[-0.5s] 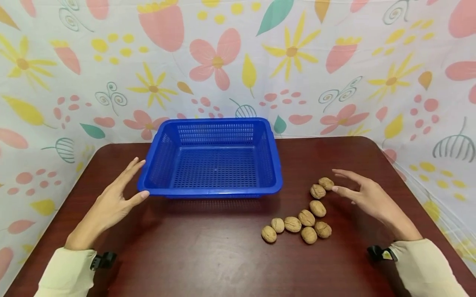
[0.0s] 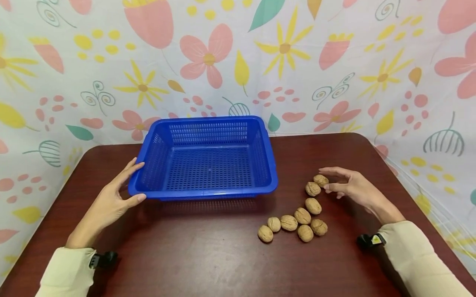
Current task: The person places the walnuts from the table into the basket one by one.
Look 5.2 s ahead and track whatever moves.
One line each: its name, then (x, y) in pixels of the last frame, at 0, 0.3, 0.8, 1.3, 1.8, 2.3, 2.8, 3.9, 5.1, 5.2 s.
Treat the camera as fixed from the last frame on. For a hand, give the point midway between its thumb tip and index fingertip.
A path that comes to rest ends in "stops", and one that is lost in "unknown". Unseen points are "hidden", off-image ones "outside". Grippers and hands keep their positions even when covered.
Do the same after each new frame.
walnut: (321, 180) (321, 181) (322, 177) (292, 152) (230, 140) (193, 150) (176, 167) (171, 183) stops
right hand: (330, 179) (328, 180) (328, 176) (300, 150) (237, 139) (199, 149) (182, 165) (177, 182) (306, 156) (315, 162)

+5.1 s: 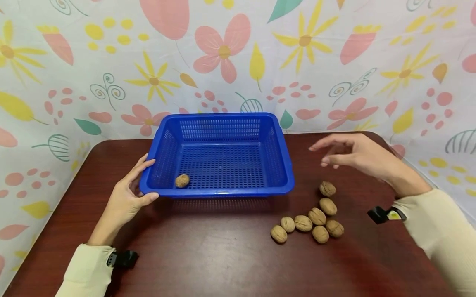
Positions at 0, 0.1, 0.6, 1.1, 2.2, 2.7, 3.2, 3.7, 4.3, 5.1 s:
walnut: (327, 189) (327, 189) (327, 189) (327, 189) (272, 138) (222, 133) (191, 143) (183, 160) stops
right hand: (323, 155) (332, 162) (340, 183) (333, 187) (276, 137) (228, 133) (197, 142) (189, 159) (188, 162) (251, 136)

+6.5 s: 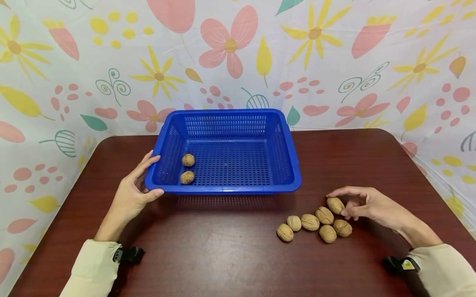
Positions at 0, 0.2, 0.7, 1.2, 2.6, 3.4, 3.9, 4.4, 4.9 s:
walnut: (335, 205) (335, 204) (330, 168) (270, 127) (193, 144) stops
right hand: (343, 205) (343, 202) (338, 165) (276, 127) (198, 141) (215, 129) (298, 136) (350, 199) (354, 221)

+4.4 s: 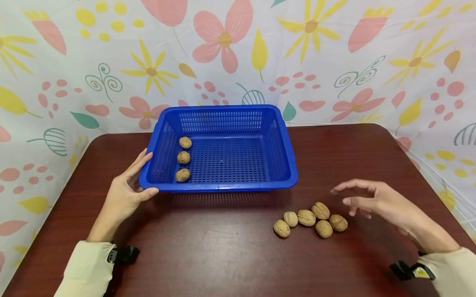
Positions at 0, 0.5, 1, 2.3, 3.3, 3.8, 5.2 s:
walnut: (338, 223) (338, 223) (338, 222) (247, 131) (202, 166) (201, 171) (200, 172)
right hand: (345, 195) (348, 215) (344, 220) (253, 130) (208, 165) (207, 171) (306, 153)

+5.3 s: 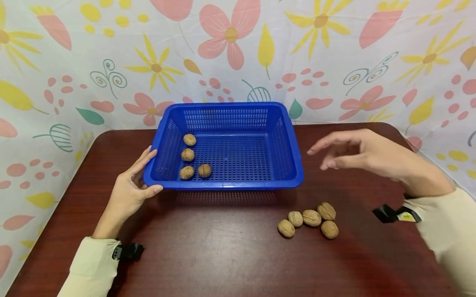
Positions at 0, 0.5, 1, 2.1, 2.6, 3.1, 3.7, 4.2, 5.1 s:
walnut: (326, 211) (326, 211) (326, 211) (334, 182) (310, 133) (245, 111) (217, 123) (211, 146) (207, 152)
right hand: (326, 157) (349, 185) (340, 204) (341, 179) (318, 128) (253, 107) (223, 120) (218, 143) (213, 148)

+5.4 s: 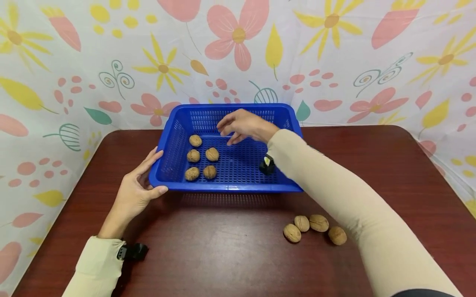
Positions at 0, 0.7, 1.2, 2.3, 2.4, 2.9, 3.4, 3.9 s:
walnut: (338, 236) (338, 236) (338, 236) (336, 233) (336, 233) (344, 206) (300, 143) (244, 120)
right hand: (226, 130) (315, 143) (350, 202) (344, 231) (344, 231) (353, 204) (308, 140) (251, 117)

